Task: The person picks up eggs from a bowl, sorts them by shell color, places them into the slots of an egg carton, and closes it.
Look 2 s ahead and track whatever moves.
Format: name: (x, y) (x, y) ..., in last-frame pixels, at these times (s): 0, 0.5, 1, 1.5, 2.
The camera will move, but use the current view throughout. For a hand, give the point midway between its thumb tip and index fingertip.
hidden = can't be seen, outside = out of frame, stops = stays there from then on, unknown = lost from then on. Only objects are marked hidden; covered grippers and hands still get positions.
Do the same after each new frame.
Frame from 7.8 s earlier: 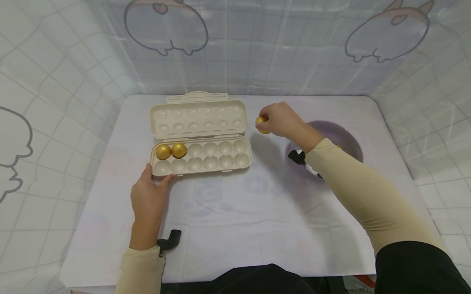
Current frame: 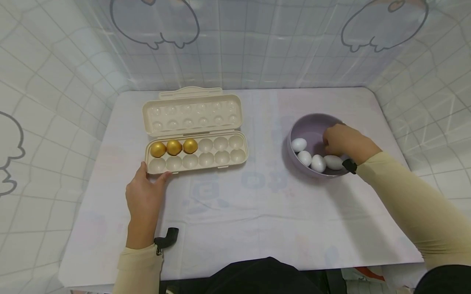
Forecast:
gold egg: hidden hidden (337, 155) (332, 146) (326, 136)
right hand: (324, 149) (328, 152) (328, 151) (329, 153) (329, 139)

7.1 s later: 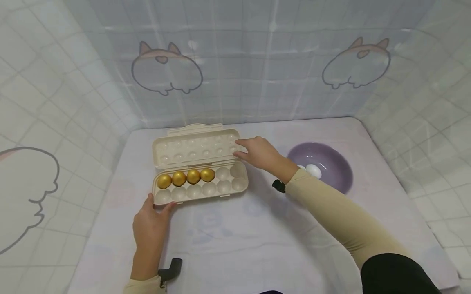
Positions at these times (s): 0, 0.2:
right hand: (228, 149) (241, 145)

